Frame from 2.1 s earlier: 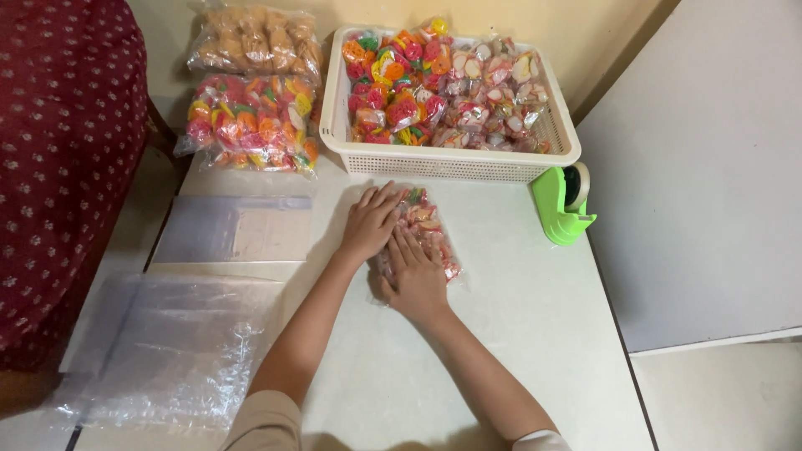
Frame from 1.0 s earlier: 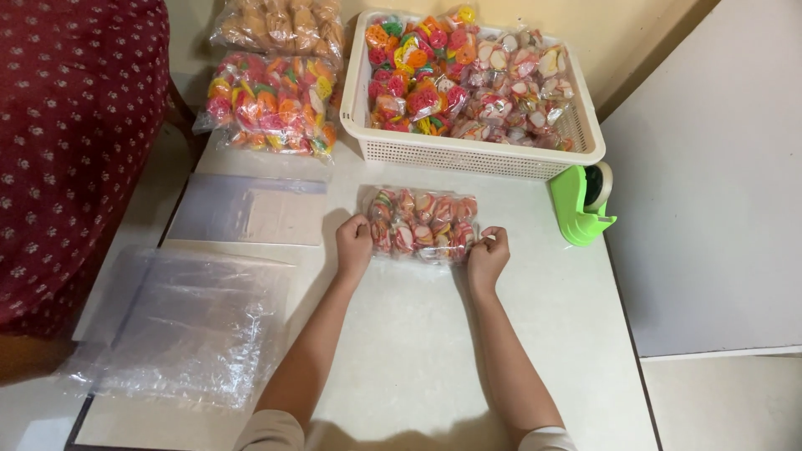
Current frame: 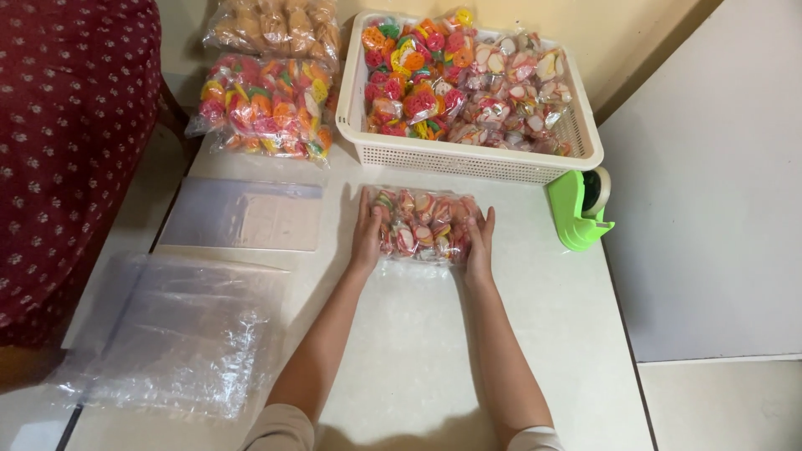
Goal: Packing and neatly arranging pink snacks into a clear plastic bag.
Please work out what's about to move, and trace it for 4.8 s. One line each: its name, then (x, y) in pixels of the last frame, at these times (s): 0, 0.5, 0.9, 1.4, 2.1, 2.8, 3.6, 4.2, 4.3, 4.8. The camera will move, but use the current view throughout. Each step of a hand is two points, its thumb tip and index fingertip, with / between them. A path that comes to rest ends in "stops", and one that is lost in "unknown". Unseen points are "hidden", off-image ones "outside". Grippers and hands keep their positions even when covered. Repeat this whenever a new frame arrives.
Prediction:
clear bag of pink snacks: (422, 225) (423, 234) (424, 240) (433, 242) (418, 270) (423, 272) (424, 221) stops
left hand: (378, 206)/(364, 188) (377, 207)/(361, 183) (373, 203)/(379, 186) (386, 209)/(394, 182) (384, 244)/(372, 212) (404, 260)/(387, 219) (415, 193)/(402, 172) (434, 259)/(438, 243) (433, 262)/(438, 243) (419, 261)/(431, 247)
right hand: (469, 216)/(492, 206) (472, 220)/(482, 204) (479, 212)/(470, 193) (491, 220)/(482, 191) (439, 243)/(413, 212) (459, 253)/(437, 224) (447, 204)/(455, 189) (436, 265)/(438, 246) (438, 271)/(439, 247) (439, 264)/(437, 252)

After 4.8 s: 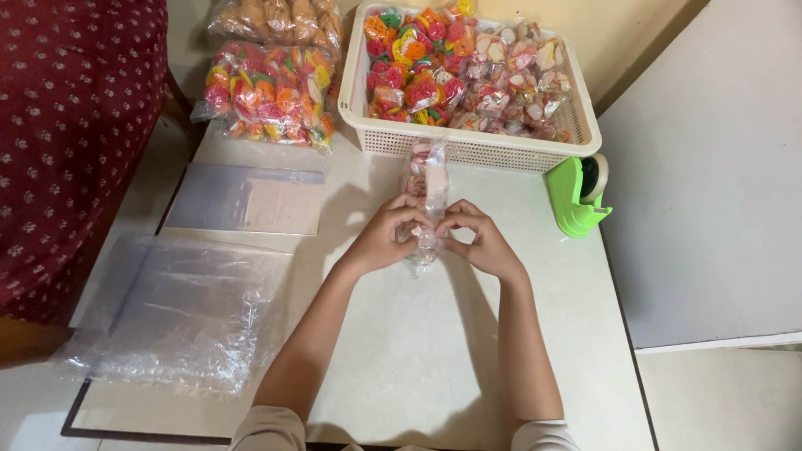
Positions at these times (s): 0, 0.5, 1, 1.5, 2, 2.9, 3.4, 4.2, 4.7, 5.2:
left hand: (418, 241)/(429, 227) (427, 247)/(429, 235) (434, 224)/(431, 218) (430, 232)/(436, 218) (424, 223)/(432, 231) (426, 224)/(433, 221) (425, 223)/(430, 219) (422, 234)/(423, 232) (421, 239)/(424, 237) (422, 238)/(421, 241)
right hand: (437, 244)/(435, 232) (438, 236)/(436, 230) (435, 221)/(434, 220) (436, 221)/(438, 215) (439, 228)/(436, 220) (432, 226)/(433, 213) (439, 217)/(436, 223) (439, 234)/(433, 231) (434, 233)/(434, 213) (433, 237)/(432, 233)

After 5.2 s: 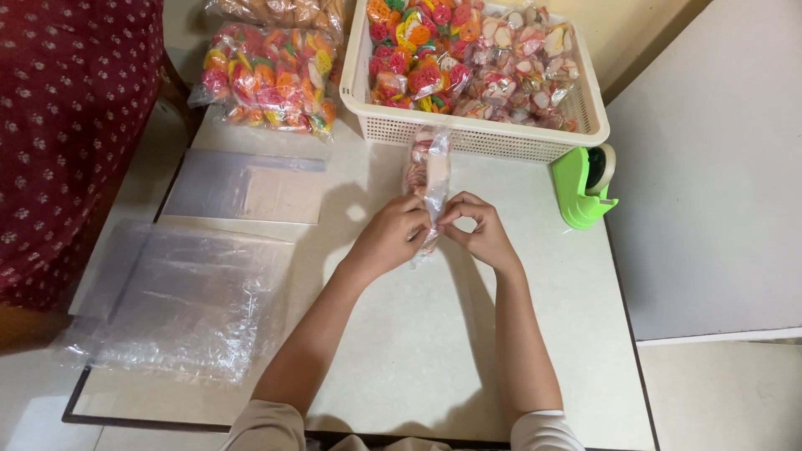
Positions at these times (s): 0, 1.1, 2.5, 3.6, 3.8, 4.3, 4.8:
clear bag of pink snacks: (427, 189) (427, 188) (428, 189) (423, 243) stops
left hand: (426, 228)/(425, 232) (432, 227)/(436, 212) (431, 225)/(434, 221) (423, 170)/(426, 157) (422, 163)/(424, 160) (424, 163)/(425, 156) (415, 169)/(421, 156)
right hand: (437, 228)/(436, 223) (437, 219)/(434, 218) (454, 208)/(451, 187) (424, 169)/(429, 172) (429, 162)/(426, 177) (417, 173)/(421, 187) (430, 172)/(427, 157)

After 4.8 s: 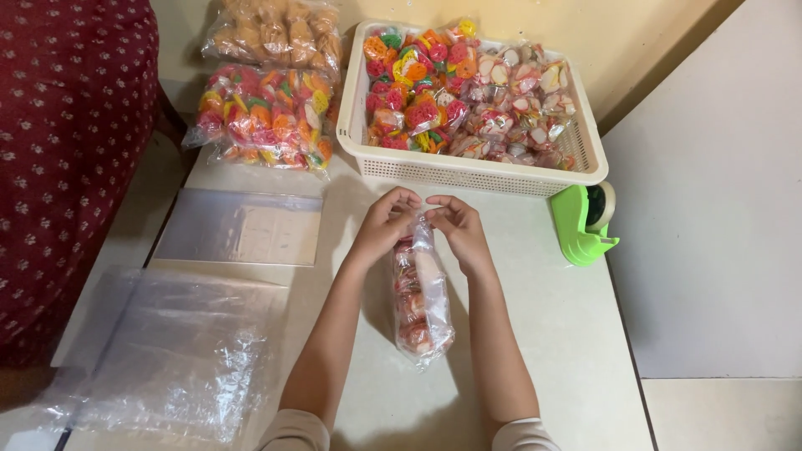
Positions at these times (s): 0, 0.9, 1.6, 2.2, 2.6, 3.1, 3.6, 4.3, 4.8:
clear bag of pink snacks: (421, 287) (422, 290) (420, 289) (419, 289) (418, 290) (425, 291) (423, 242) stops
left hand: (413, 213)/(420, 200) (419, 210)/(423, 206) (426, 207)/(434, 202) (409, 213)/(420, 216) (396, 192)/(405, 187) (425, 229)/(426, 223) (386, 202)/(390, 202) (428, 223)/(423, 203) (389, 230)/(362, 209)
right hand: (428, 216)/(426, 201) (427, 226)/(422, 224) (420, 215)/(411, 224) (402, 245)/(412, 201) (422, 266)/(428, 202) (420, 315)/(409, 240) (459, 220)/(469, 200) (427, 225)/(426, 202) (465, 231)/(481, 216)

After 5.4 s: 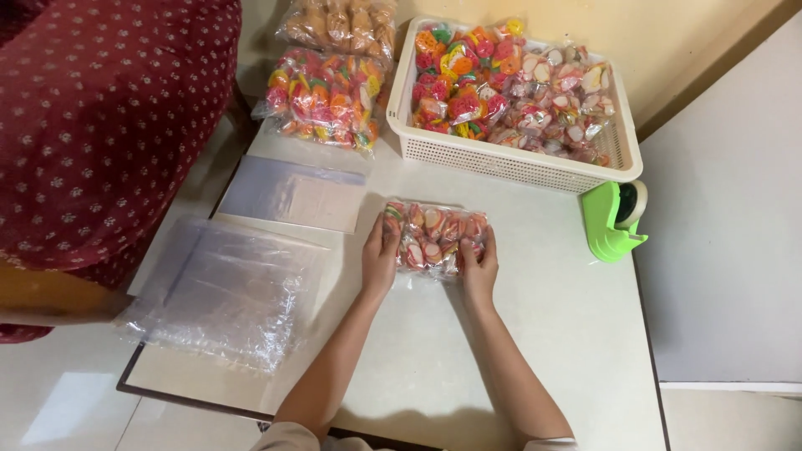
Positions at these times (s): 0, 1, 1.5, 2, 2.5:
clear bag of pink snacks: (434, 241) (304, 158) (311, 131) stops
left hand: (397, 222)/(384, 210) (267, 137)/(266, 130) (278, 109)/(277, 101) (254, 118)/(257, 115) (255, 161)/(255, 150)
right hand: (463, 241)/(488, 228) (338, 156)/(355, 136) (347, 129)/(360, 114) (336, 136)/(358, 119) (349, 198)/(347, 171)

